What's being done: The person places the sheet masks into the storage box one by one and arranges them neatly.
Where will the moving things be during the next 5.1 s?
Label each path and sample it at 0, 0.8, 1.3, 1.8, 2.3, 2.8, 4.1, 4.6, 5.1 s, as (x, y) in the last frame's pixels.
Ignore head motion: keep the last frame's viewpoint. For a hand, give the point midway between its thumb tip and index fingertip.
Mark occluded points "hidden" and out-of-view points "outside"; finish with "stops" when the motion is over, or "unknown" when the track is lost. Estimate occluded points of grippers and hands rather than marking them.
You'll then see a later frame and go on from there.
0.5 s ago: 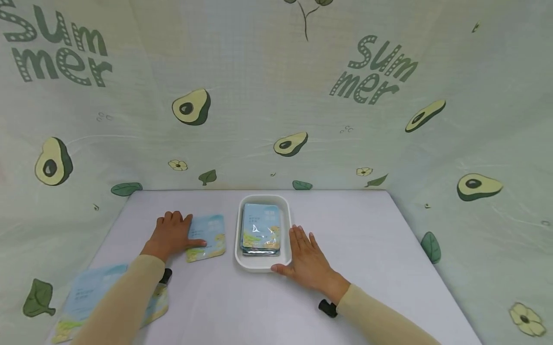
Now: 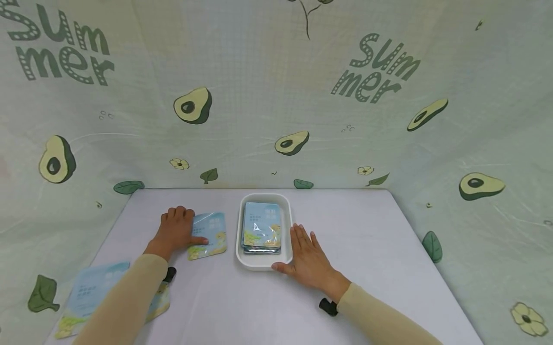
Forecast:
light blue sheet mask packet: (207, 236) (212, 233) (207, 224) (205, 224) (200, 238) (201, 241) (233, 210) (265, 215) (265, 219)
left hand: (197, 232) (204, 227) (202, 223) (197, 222) (189, 233) (190, 239) (222, 207) (257, 212) (256, 216)

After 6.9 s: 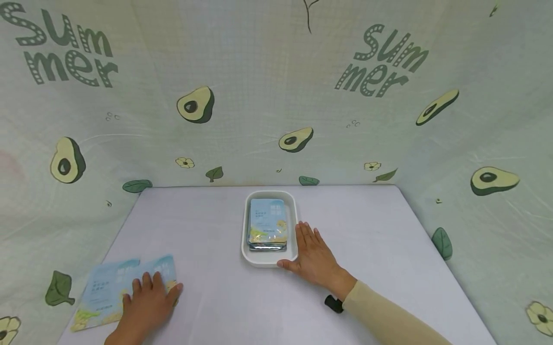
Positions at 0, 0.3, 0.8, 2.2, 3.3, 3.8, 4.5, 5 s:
light blue sheet mask packet: (152, 286) (163, 274) (192, 242) (199, 233) (202, 223) (201, 219) (203, 226) (207, 221)
left hand: (165, 283) (179, 272) (203, 244) (194, 230) (189, 217) (191, 219) (190, 223) (192, 216)

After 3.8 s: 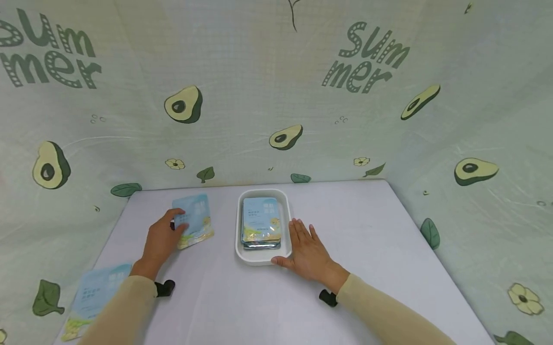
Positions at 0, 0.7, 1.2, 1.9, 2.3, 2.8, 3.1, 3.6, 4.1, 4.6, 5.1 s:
light blue sheet mask packet: (193, 220) (196, 227) (198, 222) (218, 214) (244, 212) (261, 213) (261, 215) stops
left hand: (182, 221) (182, 225) (184, 218) (205, 209) (232, 206) (251, 209) (252, 210) (249, 209) (218, 211) (144, 253) (111, 298)

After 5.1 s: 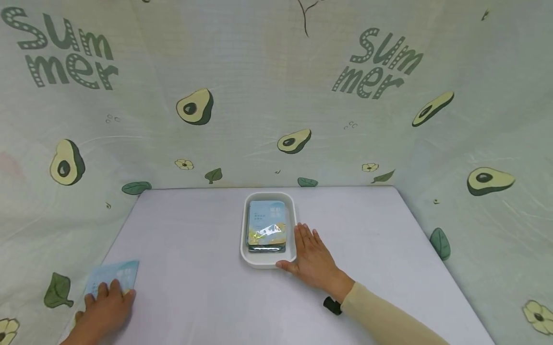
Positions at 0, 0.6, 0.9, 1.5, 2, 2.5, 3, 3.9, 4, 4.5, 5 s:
light blue sheet mask packet: (106, 295) (167, 257) (190, 250) (205, 245) (205, 244) (202, 229) (198, 227) (196, 228) (196, 227) (200, 232) (207, 229)
left hand: (119, 294) (173, 263) (196, 257) (200, 241) (203, 241) (194, 222) (186, 219) (184, 223) (185, 223) (187, 226) (194, 224)

